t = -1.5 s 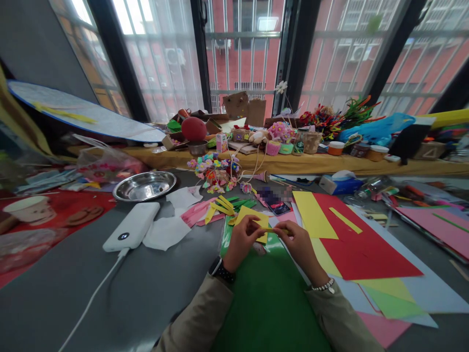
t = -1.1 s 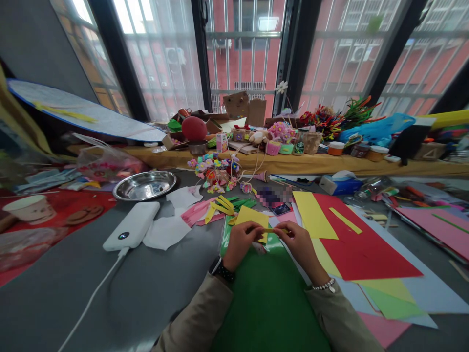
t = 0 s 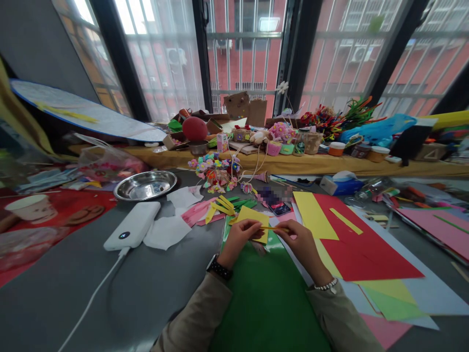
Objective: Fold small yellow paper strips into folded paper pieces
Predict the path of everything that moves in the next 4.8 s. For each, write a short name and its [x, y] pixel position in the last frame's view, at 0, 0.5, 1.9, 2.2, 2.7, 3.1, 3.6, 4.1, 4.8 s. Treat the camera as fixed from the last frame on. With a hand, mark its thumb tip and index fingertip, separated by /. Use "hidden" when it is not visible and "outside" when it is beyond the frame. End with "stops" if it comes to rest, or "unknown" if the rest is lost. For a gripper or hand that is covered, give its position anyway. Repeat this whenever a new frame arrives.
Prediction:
folded yellow paper strip: [268, 228] [269, 229] [269, 232] [268, 230] [269, 229] [268, 226] [269, 224] [230, 205] [232, 203]
left hand: [263, 225]/[262, 225] [265, 228]/[264, 226] [268, 234]/[266, 229] [266, 230]/[263, 226] [266, 229]/[267, 233] [262, 224]/[261, 227] [254, 218]/[256, 224] [238, 214]/[227, 204] [248, 233]/[248, 214]
right hand: [276, 230]/[276, 229] [278, 227]/[276, 230] [273, 234]/[272, 231] [278, 228]/[279, 223] [283, 224]/[283, 222] [282, 224]/[284, 225] [289, 220]/[287, 222] [284, 223]/[282, 225] [282, 224]/[281, 228]

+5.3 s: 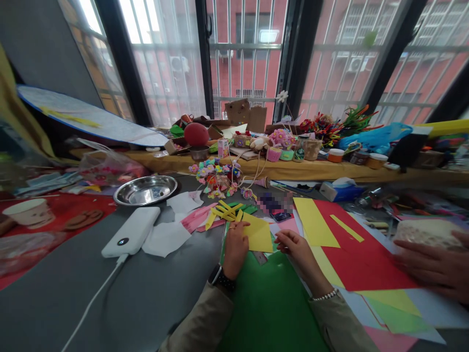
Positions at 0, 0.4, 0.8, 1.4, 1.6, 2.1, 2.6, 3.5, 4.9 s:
small yellow paper square: [257, 234] [264, 233] [265, 234] [266, 235] [265, 234] [264, 233] [268, 235] [262, 233] [270, 253]
left hand: [243, 238]/[250, 225] [250, 228]/[255, 224] [250, 227]/[254, 224] [250, 229]/[253, 223] [250, 229]/[253, 223] [250, 226]/[247, 215] [253, 226]/[254, 227] [249, 221]/[257, 225] [269, 240]/[272, 243]
right hand: [278, 234]/[277, 237] [280, 233]/[284, 225] [280, 234]/[280, 234] [279, 234]/[279, 233] [279, 233]/[278, 233] [279, 233]/[281, 234] [281, 232]/[282, 238] [283, 242]/[269, 224] [276, 235]/[271, 235]

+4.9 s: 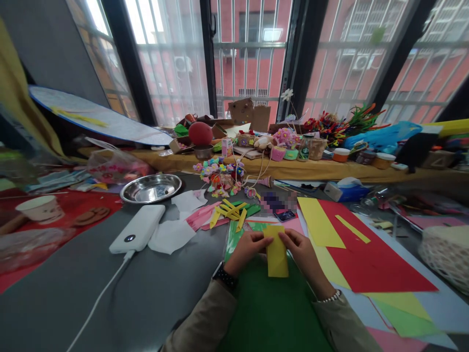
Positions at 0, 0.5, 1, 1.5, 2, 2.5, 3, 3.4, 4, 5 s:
right hand: [281, 235]/[276, 234] [280, 233]/[274, 228] [281, 233]/[275, 230] [281, 234]/[277, 231] [280, 235]/[278, 233] [280, 234]/[279, 235] [282, 233]/[278, 236] [281, 234]/[281, 239] [281, 235]/[283, 242] [280, 236]/[279, 238]

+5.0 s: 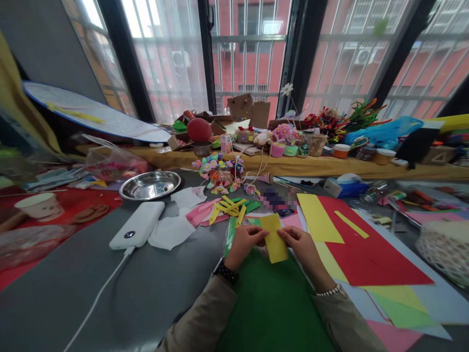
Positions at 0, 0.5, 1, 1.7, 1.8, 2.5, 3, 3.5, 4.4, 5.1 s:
small yellow paper square: [274, 239] [273, 232] [273, 228] [271, 223] [271, 223] [274, 228] [273, 237] [272, 242] [277, 259] [275, 253]
left hand: [271, 232]/[269, 237] [271, 232]/[269, 235] [271, 232]/[270, 235] [269, 230]/[269, 231] [271, 232]/[269, 234] [268, 230]/[270, 234] [270, 230]/[269, 233] [262, 224]/[262, 225] [273, 237]/[271, 239] [273, 237]/[268, 239]
right hand: [279, 232]/[278, 234] [281, 231]/[279, 232] [281, 231]/[280, 235] [277, 232]/[281, 241] [278, 231]/[281, 241] [279, 230]/[279, 234] [281, 230]/[280, 233] [278, 232]/[279, 237] [275, 241]/[273, 243] [274, 240]/[272, 244]

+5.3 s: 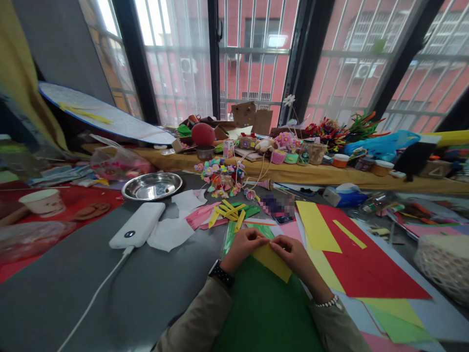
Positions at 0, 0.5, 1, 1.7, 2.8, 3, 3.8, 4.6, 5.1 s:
small yellow paper square: [272, 259] [270, 253] [272, 250] [271, 239] [271, 233] [271, 234] [271, 237] stops
left hand: [270, 240]/[266, 243] [266, 234]/[262, 238] [267, 235]/[264, 239] [266, 235]/[266, 231] [258, 229]/[260, 230] [258, 229]/[260, 230] [265, 238]/[269, 233] [263, 237]/[268, 235] [266, 240]/[271, 238]
right hand: [271, 244]/[270, 248] [274, 242]/[272, 245] [278, 240]/[277, 244] [283, 237]/[279, 236] [287, 233]/[285, 233] [286, 234]/[285, 234] [279, 239]/[276, 239] stops

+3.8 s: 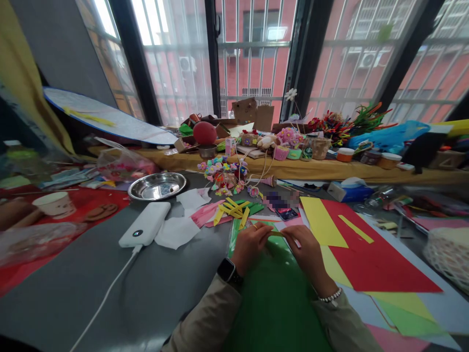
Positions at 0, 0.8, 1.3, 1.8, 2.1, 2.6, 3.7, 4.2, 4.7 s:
left hand: [270, 234]/[274, 229] [268, 233]/[273, 231] [271, 236]/[276, 234] [262, 228]/[265, 226] [268, 233]/[272, 227] [267, 232]/[269, 231] [263, 230]/[266, 228] [266, 233]/[270, 231] [268, 230]/[269, 224]

